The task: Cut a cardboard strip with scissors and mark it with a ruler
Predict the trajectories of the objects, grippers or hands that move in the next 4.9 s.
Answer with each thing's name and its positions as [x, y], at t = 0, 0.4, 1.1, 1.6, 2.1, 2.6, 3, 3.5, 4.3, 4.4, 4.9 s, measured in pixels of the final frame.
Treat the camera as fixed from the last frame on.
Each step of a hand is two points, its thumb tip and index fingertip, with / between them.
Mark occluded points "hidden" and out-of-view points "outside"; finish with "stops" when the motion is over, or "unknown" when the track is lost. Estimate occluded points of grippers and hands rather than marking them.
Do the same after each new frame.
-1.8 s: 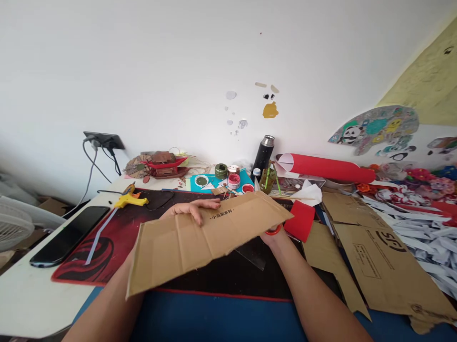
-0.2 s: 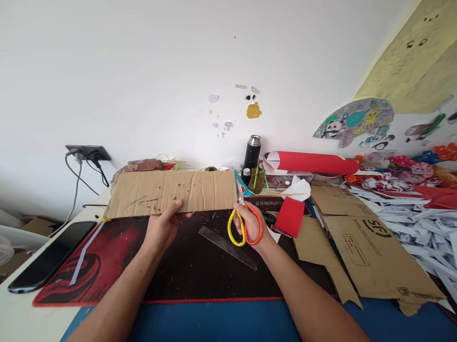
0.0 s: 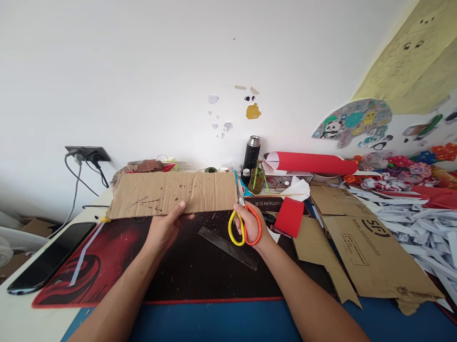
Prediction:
brown cardboard strip: [174, 193] [168, 193] [163, 195] [170, 192] [170, 194] [178, 184] [183, 188] [187, 188] [186, 187] [187, 187] [189, 184]
scissors with yellow and orange handles: [243, 213] [240, 215] [238, 218] [244, 211] [245, 212] [240, 214] [242, 213] [237, 216] [235, 216] stops
left hand: [187, 201]/[180, 191] [191, 203]/[185, 191] [200, 208]/[193, 196] [200, 212]/[195, 206] [204, 221]/[197, 225] [195, 207]/[194, 199] [194, 208]/[193, 199] [196, 211]/[195, 201] [193, 208]/[191, 199] stops
right hand: [231, 203]/[237, 215] [229, 204]/[234, 217] [222, 211]/[230, 220] [232, 202]/[235, 213] [234, 200]/[234, 211] [230, 205]/[233, 215] [232, 202]/[230, 211] [229, 206]/[229, 218] [227, 207]/[230, 221] [227, 207]/[229, 220] [223, 210]/[226, 225]

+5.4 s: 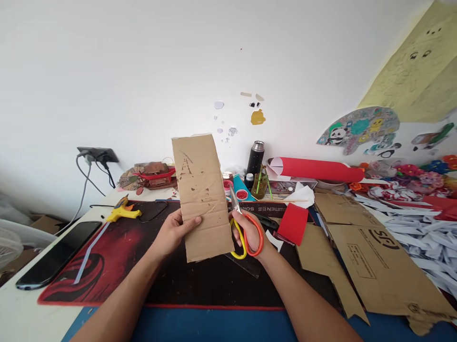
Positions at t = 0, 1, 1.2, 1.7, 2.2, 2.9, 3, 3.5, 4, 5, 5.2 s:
brown cardboard strip: [203, 195] [203, 219] [203, 227] [208, 233] [206, 239] [207, 243] [206, 243] [209, 233] [192, 203] [191, 186] [147, 178]
scissors with yellow and orange handles: [241, 219] [235, 232] [236, 228] [240, 225] [238, 227] [236, 228] [236, 227] [239, 225] [236, 223] stops
left hand: [202, 217]/[203, 210] [197, 212]/[201, 211] [200, 214]/[202, 214] [206, 219]/[209, 220] [196, 209]/[204, 208] [200, 212]/[203, 208] [201, 213]/[203, 208] [205, 218]/[206, 207] [190, 204]/[187, 197] [201, 216]/[200, 211] [181, 202]/[181, 199]
right hand: [233, 209]/[229, 220] [215, 230]/[226, 235] [221, 220]/[227, 229] [225, 217]/[231, 226] [223, 220]/[231, 230] [221, 222]/[229, 231] [222, 222]/[229, 231] [223, 218]/[233, 229] [225, 216]/[230, 227] [224, 216]/[230, 226] [229, 211]/[224, 222]

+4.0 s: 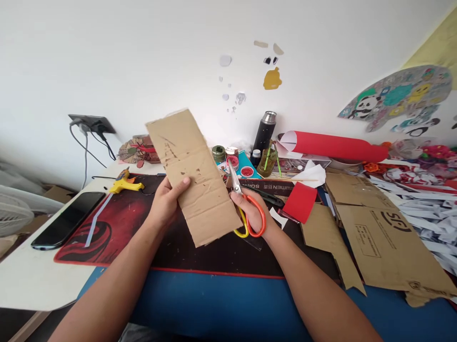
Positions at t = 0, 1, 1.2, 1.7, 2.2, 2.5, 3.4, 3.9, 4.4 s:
brown cardboard strip: [194, 177] [193, 158] [142, 146] [121, 160] [124, 178] [124, 178] [135, 172] [139, 172] [139, 173]
scissors with yellow and orange handles: [241, 199] [243, 200] [242, 198] [234, 203] [232, 205] [231, 208] [233, 206] stops
left hand: [192, 178]/[189, 171] [204, 191]/[203, 186] [182, 175]/[182, 172] [179, 171]/[185, 184] [196, 181]/[200, 188] [200, 184]/[203, 189] [206, 189]/[205, 196] [209, 191]/[207, 198] [211, 191]/[211, 197]
right hand: [230, 192]/[235, 203] [229, 192]/[235, 202] [235, 187]/[229, 198] [236, 194]/[215, 199] [224, 197]/[216, 205] [222, 197]/[218, 209] [223, 196]/[225, 212] [226, 194]/[224, 209] [228, 192]/[224, 208]

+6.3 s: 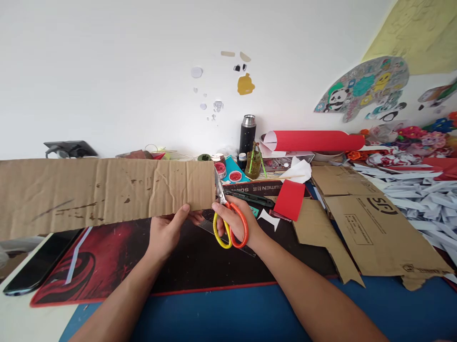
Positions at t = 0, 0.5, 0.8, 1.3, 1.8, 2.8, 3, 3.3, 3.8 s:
brown cardboard strip: [113, 192] [127, 189] [136, 188] [123, 189] [133, 186] [145, 183] stops
right hand: [209, 202]/[217, 211] [212, 204]/[218, 209] [211, 204]/[217, 209] [218, 197]/[216, 206] [216, 197]/[221, 209] [220, 195]/[221, 210] stops

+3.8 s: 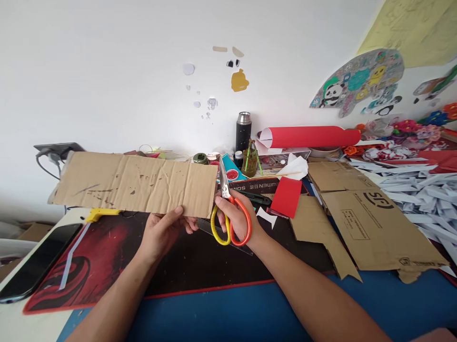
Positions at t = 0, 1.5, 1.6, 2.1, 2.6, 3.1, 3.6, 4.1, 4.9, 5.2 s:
brown cardboard strip: [137, 184] [98, 187] [100, 187] [104, 187] [74, 197] [65, 199] [84, 192] [94, 188] stops
scissors with yellow and orange handles: [228, 203] [208, 229] [202, 241] [214, 220] [223, 206] [220, 207] [248, 225] [297, 230] [308, 226] [304, 225]
left hand: [185, 208]/[192, 218] [160, 195]/[162, 206] [159, 195]/[159, 207] [161, 195]/[166, 204] [164, 196]/[167, 205] [161, 194]/[168, 205] [158, 192]/[165, 205] [164, 196]/[171, 210] stops
right hand: [214, 196]/[215, 203] [187, 244]/[201, 240] [184, 260]/[196, 254] [196, 224]/[201, 230] [209, 202]/[212, 208] [208, 201]/[209, 207] [235, 224]/[247, 232] [277, 218]/[297, 232] [291, 218]/[305, 219] [303, 227]/[305, 222]

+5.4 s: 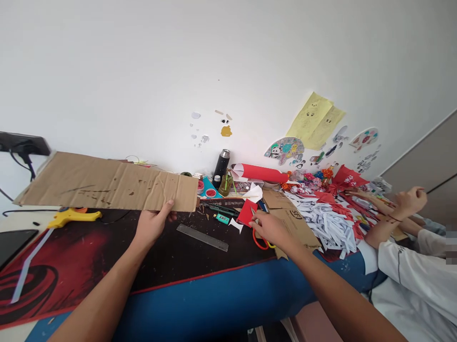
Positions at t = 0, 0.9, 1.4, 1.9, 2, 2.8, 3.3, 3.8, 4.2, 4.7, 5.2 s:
brown cardboard strip: [118, 185] [150, 177] [149, 221] [144, 251] [144, 255] [162, 249] [167, 258] [191, 248] stops
metal ruler: [203, 237] [199, 240] [200, 242] [210, 235] [212, 227] [225, 216] [211, 220] [203, 233] [198, 234] [200, 231] [192, 246]
left hand: [175, 199]/[172, 213] [177, 210]/[173, 211] [134, 233]/[135, 227] [126, 241]/[125, 238] [129, 242]/[131, 242] [150, 237]/[152, 235] [154, 240]/[160, 240] [174, 220]/[180, 214] [179, 238]/[183, 228] [177, 231]/[185, 224] [176, 259]/[179, 243]
right hand: [251, 222]/[251, 222] [213, 247]/[216, 242] [214, 250]/[219, 245] [221, 246]/[228, 245] [223, 243]/[231, 246] [231, 226]/[236, 230] [223, 231]/[227, 239] [214, 236]/[214, 243] [213, 234]/[212, 242] [214, 233]/[214, 239] [211, 236]/[211, 242]

